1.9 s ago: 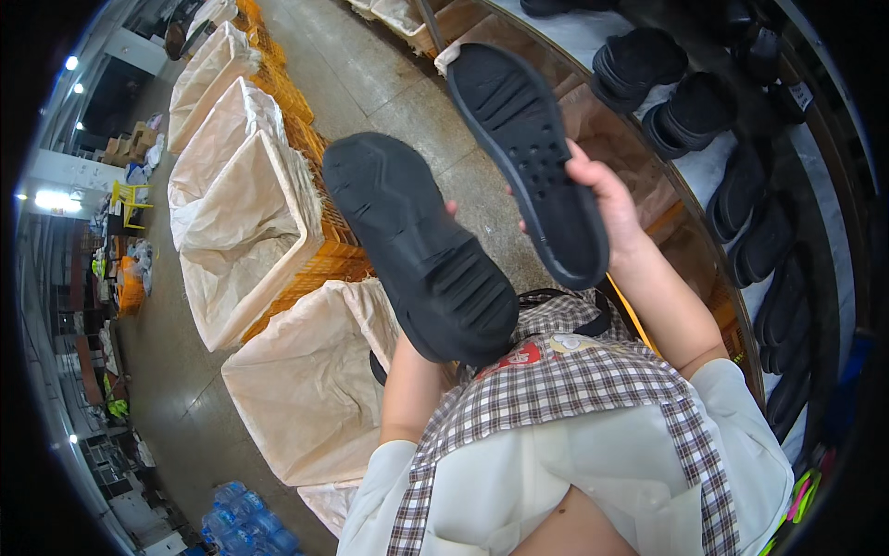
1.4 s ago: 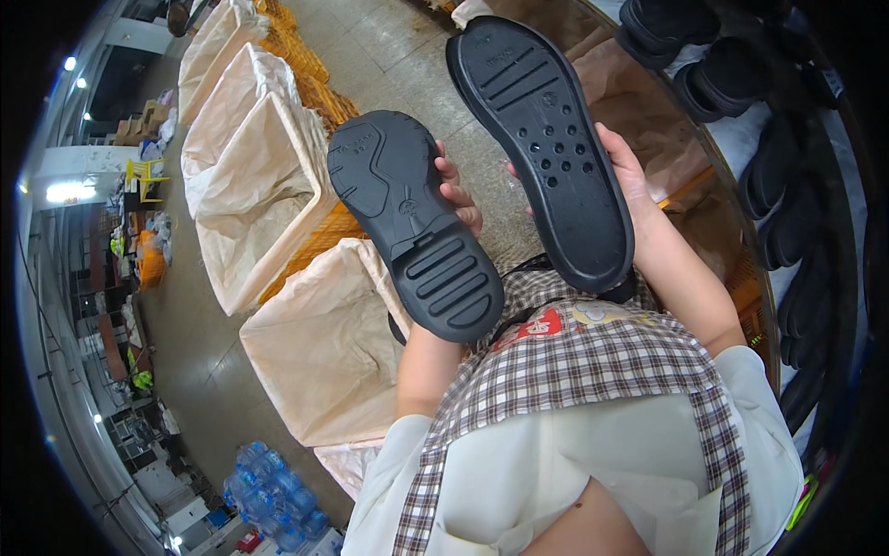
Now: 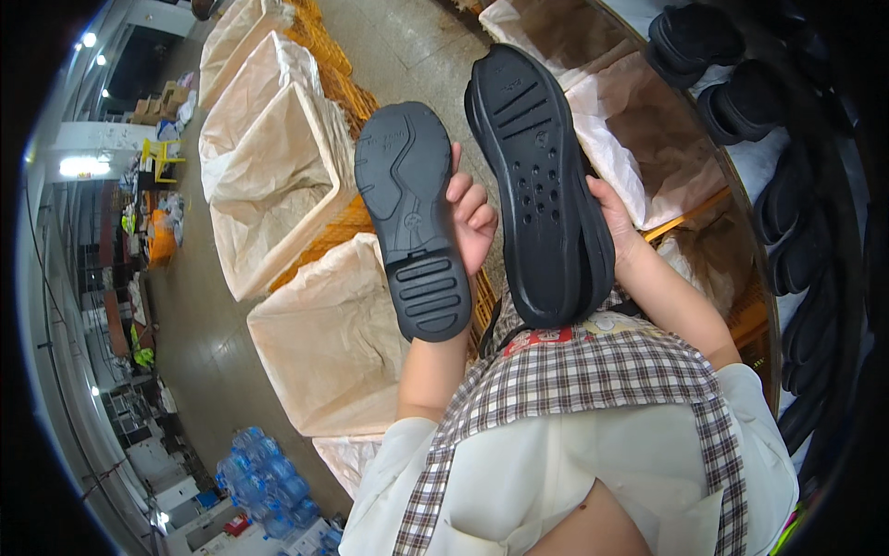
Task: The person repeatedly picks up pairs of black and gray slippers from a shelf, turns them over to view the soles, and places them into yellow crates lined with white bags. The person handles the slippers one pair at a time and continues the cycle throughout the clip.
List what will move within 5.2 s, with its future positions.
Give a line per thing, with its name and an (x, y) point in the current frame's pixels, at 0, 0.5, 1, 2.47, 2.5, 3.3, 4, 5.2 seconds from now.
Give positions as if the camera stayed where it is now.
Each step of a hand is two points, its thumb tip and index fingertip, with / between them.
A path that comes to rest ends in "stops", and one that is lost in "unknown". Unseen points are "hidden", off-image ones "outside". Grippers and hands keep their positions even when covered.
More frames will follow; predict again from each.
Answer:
stack of black slipper soles: (535, 188) (505, 214) (549, 203) (636, 167) stops
stack of black slipper soles: hidden hidden hidden hidden hidden hidden (707, 119) (515, 126)
left hand: (432, 186)/(457, 148) (484, 194)/(511, 182) (572, 242)/(517, 210) (547, 226)/(535, 208) (549, 220)/(538, 202) (591, 240)/(571, 218) (637, 186)/(621, 122) (487, 148)/(511, 114)
right hand: (589, 176)/(540, 186) (531, 196)/(535, 156) (573, 213)/(558, 158) (687, 162)/(689, 163) (723, 157)/(725, 158) (843, 127)/(842, 136) (764, 245)/(754, 198) (565, 209)/(578, 107)

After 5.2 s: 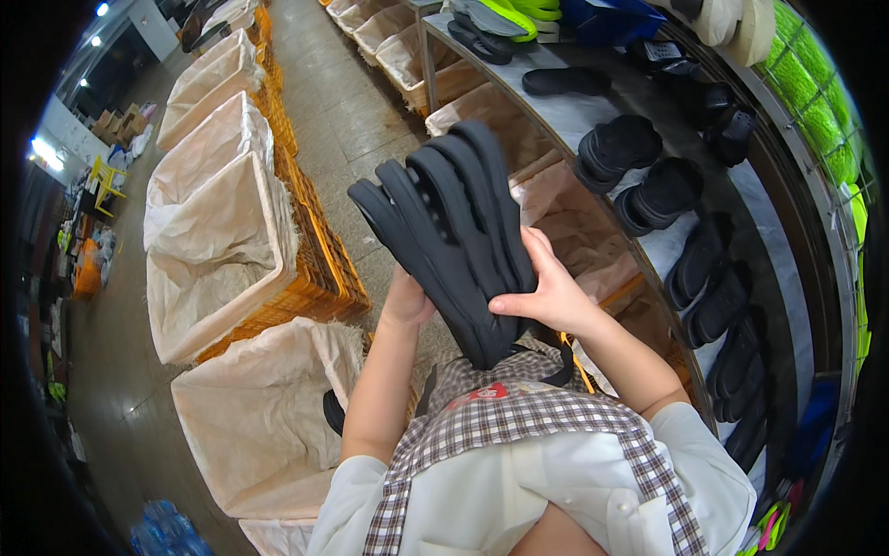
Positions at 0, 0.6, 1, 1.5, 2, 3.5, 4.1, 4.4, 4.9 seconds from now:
stack of black slipper soles: (451, 236) (446, 260) (390, 299) (398, 304) (452, 294) (475, 282) (454, 314) (472, 344) (572, 239)
left hand: (427, 254)/(449, 224) (416, 255)/(443, 235) (369, 288)/(412, 256) (397, 280)/(431, 263) (412, 272)/(431, 258) (392, 279)/(409, 253) (435, 305)/(448, 295) (467, 363)/(470, 298) (471, 360)/(456, 343)
right hand: (492, 307)/(506, 221) (498, 286)/(507, 254) (554, 245)/(503, 245) (524, 273)/(482, 242) (488, 295)/(485, 248) (517, 286)/(473, 260) (512, 274)/(485, 271) (498, 353)/(471, 314) (590, 255)/(602, 234)

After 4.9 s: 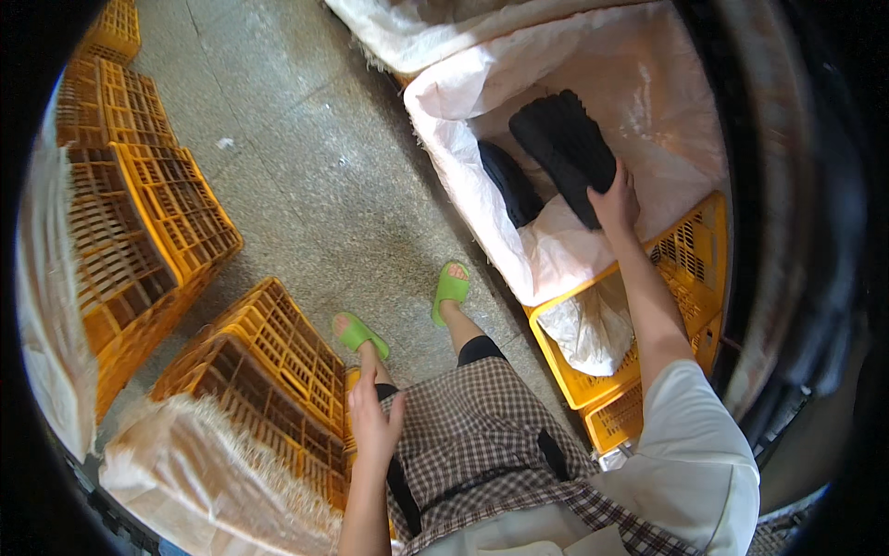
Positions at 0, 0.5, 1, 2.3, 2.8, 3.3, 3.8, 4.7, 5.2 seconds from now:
stack of black slipper soles: (565, 153) (506, 142) (515, 160) stops
yellow crate lined with a white bag: (76, 285) (76, 285) (76, 285) (41, 243) (34, 257) stops
yellow crate lined with a white bag: (222, 473) (222, 473) (222, 473) (222, 473) (222, 473) (216, 470) (206, 504) (216, 481) (216, 481)
left hand: (401, 395)/(370, 366) (431, 388)/(415, 375) (282, 474)/(239, 454) (44, 304)/(53, 318) (88, 433)/(77, 424) (314, 519)/(300, 508) (371, 546)/outside (343, 501)/(319, 494) (174, 512)/(136, 506)
right hand: (592, 187)/(619, 158) (509, 155)/(533, 127) (455, 208)/(459, 184) (58, 215)/(70, 212) (62, 274)/(102, 242) (168, 420)/(167, 404) (148, 373)/(165, 325) (363, 381)/(381, 350) unknown

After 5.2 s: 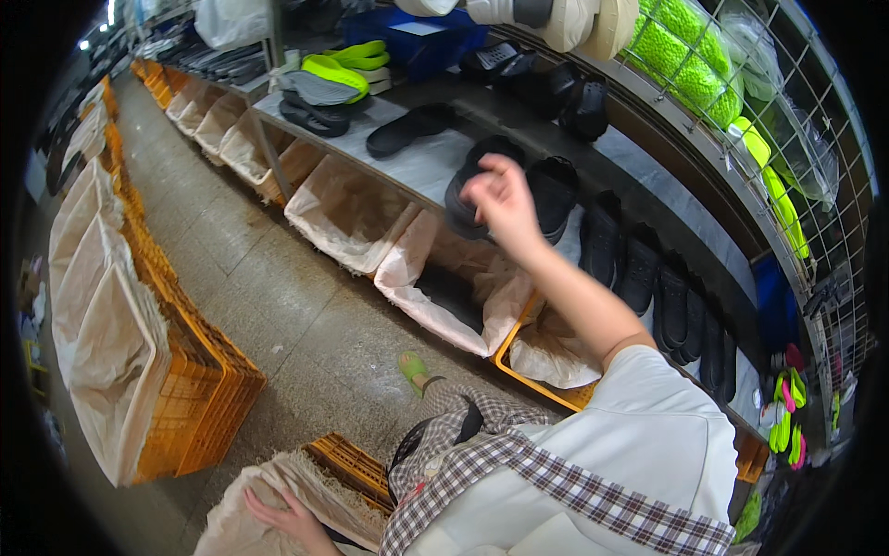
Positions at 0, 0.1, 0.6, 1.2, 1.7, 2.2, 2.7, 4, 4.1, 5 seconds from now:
yellow crate lined with a white bag: (122, 375) (122, 375) (122, 375) (122, 375) (122, 375) (122, 375) (132, 388) (184, 448) (185, 452) (207, 474)
left hand: (282, 491)/(249, 490) (286, 451)/(253, 439) (314, 351)/(292, 316) (368, 407)/(341, 375) (370, 514)/(334, 512) (221, 466)/(192, 456) (154, 399)/(156, 393) (268, 465)/(239, 453) (277, 462)/(253, 446) (396, 427)/(379, 417)
right hand: (479, 187)/(479, 172) (537, 143)/(544, 129) (615, 151)/(613, 159) (575, 102)/(568, 103) (317, 279)/(311, 279) (239, 343)/(240, 330) (155, 331)/(153, 308) (226, 427)/(227, 393) (275, 433)/(271, 415) (468, 308)/(472, 301)

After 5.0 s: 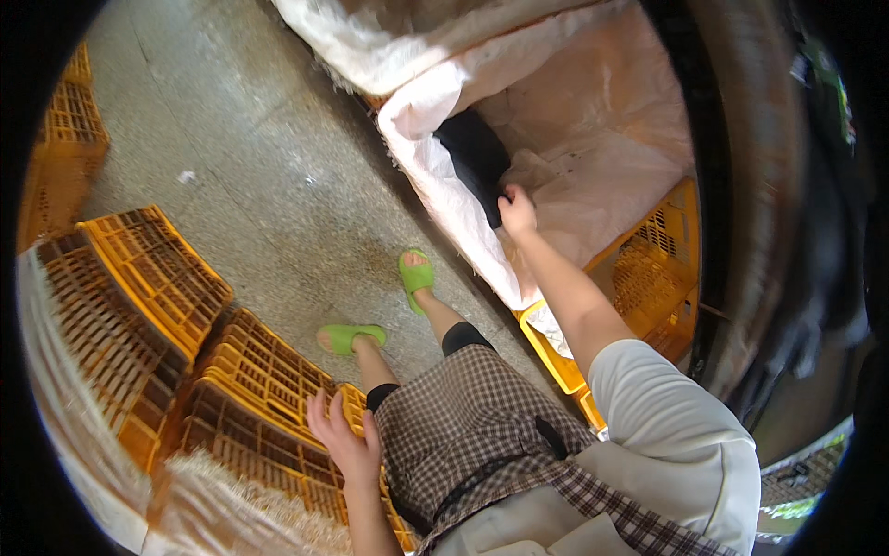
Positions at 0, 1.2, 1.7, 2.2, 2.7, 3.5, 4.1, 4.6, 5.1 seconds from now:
stack of black slipper soles: (482, 195) (482, 195) (482, 195) (495, 192) (488, 168) (544, 200) hidden (95, 349) (102, 338)
stack of black slipper soles: (472, 150) (487, 183) (423, 330) (397, 345) (392, 355) (284, 498) hidden (130, 462) (145, 414)
left hand: (364, 413)/(337, 395) (502, 307)/(503, 262) (419, 350)/(393, 297) (390, 370)/(351, 330) (387, 378)/(347, 339) (299, 483)/(229, 465) unknown
right hand: (500, 197)/(508, 188) (550, 254)/(579, 198) (486, 192)/(498, 164) (461, 194)/(472, 158) (467, 171)/(484, 142) (570, 219)/(635, 143) unknown

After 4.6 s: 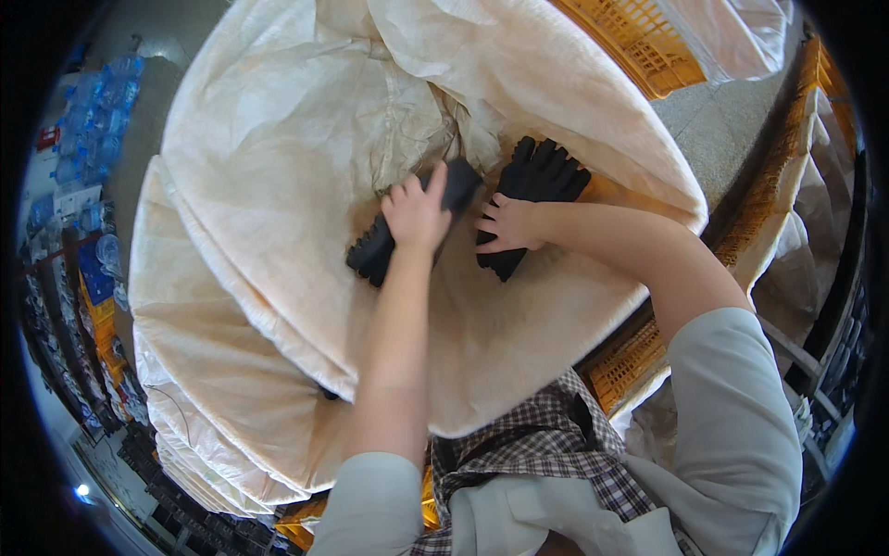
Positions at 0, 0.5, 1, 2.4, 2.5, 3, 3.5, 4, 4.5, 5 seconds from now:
stack of black slipper soles: (413, 222) (454, 244) (466, 233) hidden hidden hidden hidden hidden hidden hidden
stack of dark textured slipper soles: hidden hidden hidden hidden hidden outside (664, 546) (688, 520) (688, 510) (689, 511)
left hand: (447, 212)/(440, 163) (467, 270)/(428, 246) (465, 256)/(424, 234) (615, 466)/(652, 460) (609, 469)/(647, 463) (625, 465)/(659, 463) (660, 548)/(692, 513) (702, 502)/(697, 500) (696, 505)/(693, 501) (673, 510)/(693, 490)
right hand: (519, 248)/(475, 248) (556, 239)/(500, 217) (521, 233)/(502, 205) (624, 550)/(620, 547) (629, 548)/(625, 544) outside outside outside/(651, 555) (653, 547)/(676, 526) (638, 534)/(677, 518)

